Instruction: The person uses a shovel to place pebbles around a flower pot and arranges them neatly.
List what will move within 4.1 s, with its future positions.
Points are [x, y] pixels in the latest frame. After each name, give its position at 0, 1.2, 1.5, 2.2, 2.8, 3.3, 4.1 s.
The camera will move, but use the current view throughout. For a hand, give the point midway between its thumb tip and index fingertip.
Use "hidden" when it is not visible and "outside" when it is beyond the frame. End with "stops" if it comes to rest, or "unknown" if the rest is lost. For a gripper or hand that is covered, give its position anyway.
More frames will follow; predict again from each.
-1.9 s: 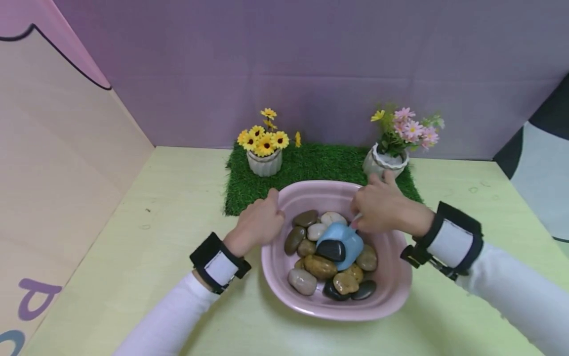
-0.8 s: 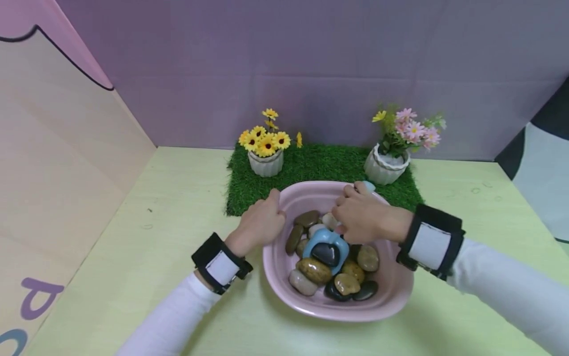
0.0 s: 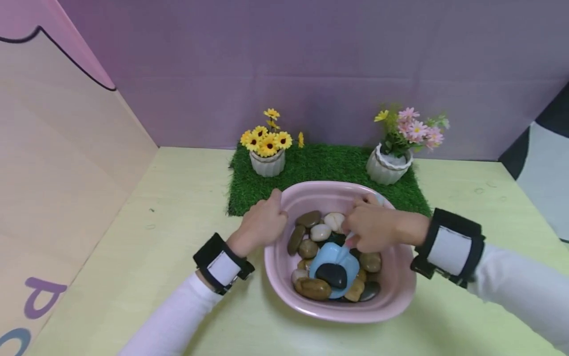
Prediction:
light blue shovel: [337, 262] [320, 260] [323, 261] [331, 260] [343, 243] [352, 229] [378, 199]
black oval pebble: [332, 275] [320, 271] [321, 272] [329, 270] [341, 254] [350, 239] [375, 208]
large brown oblong pebble: [313, 288] [305, 285] [307, 285] [313, 280] [323, 260] [332, 243] [356, 206]
right hand: [350, 243] [330, 245] [338, 248] [344, 247] [355, 232] [365, 219] [394, 195]

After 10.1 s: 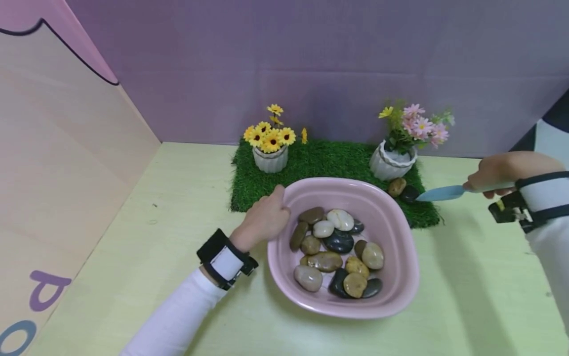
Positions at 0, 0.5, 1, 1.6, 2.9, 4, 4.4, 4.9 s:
light blue shovel: hidden hidden [377, 197] [347, 240] [349, 260] [346, 265] [348, 264] [359, 266]
black angular pebble: [337, 284] [337, 284] [337, 284] [337, 284] [329, 283] [325, 284] [327, 283] [333, 283]

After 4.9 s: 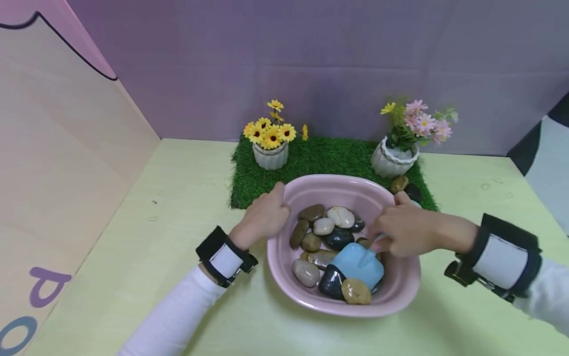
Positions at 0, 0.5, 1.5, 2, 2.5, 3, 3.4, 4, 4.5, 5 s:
light blue shovel: [359, 265] [344, 269] [333, 229] [321, 227] [327, 229] [321, 232] [320, 241] [325, 256] [323, 259] [327, 261]
black angular pebble: [333, 282] [300, 260] [300, 260] [300, 260] [300, 260] [300, 260] [300, 268] [304, 272] stops
flat golden pebble: [356, 292] [327, 282] [314, 278] [314, 278] [314, 278] [314, 278] [314, 278] [338, 282] stops
right hand: [369, 251] [360, 250] [362, 219] [348, 224] [350, 213] [337, 213] [335, 224] [338, 237] [336, 242] [341, 246]

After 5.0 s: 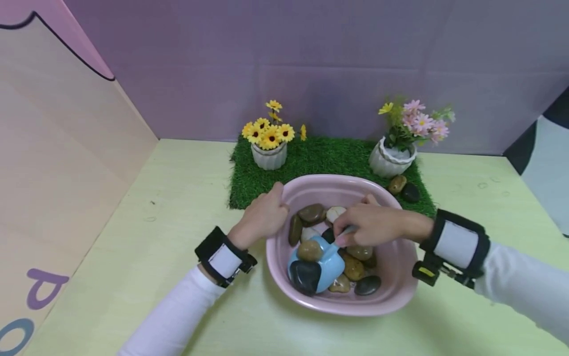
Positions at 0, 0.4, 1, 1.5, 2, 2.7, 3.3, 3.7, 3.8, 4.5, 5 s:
light blue shovel: [325, 261] [334, 250] [348, 226] [359, 192] [377, 160] [395, 152] [420, 162] [422, 182] [422, 185] [415, 200] hidden
black angular pebble: [305, 276] [315, 264] [326, 237] [336, 196] [350, 158] [372, 146] [398, 155] [400, 175] [400, 178] [390, 188] hidden
small round tan pebble: [309, 251] [318, 237] [331, 211] [344, 174] [363, 144] [387, 136] [413, 148] [415, 168] [414, 171] [404, 187] hidden
right hand: [339, 245] [350, 232] [363, 209] [381, 179] [393, 153] [417, 145] [443, 157] [444, 178] [442, 181] [434, 194] unknown

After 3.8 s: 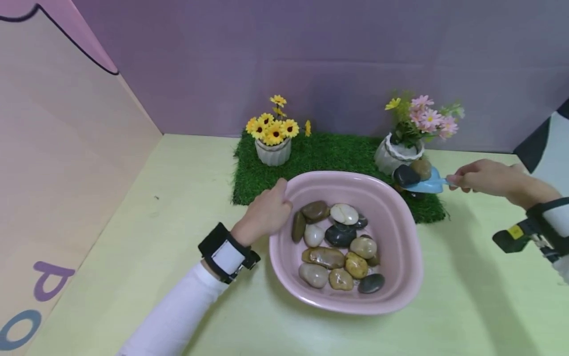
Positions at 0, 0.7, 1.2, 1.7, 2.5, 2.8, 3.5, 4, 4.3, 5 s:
light blue shovel: [429, 183] [422, 198] hidden hidden [401, 185] [400, 185] [395, 169] [396, 159] [370, 185] [372, 205]
black angular pebble: [406, 176] [397, 187] hidden hidden hidden hidden hidden hidden hidden hidden
small round tan pebble: [421, 169] [411, 186] hidden hidden hidden hidden hidden hidden hidden hidden
right hand: [450, 179] [442, 192] unknown

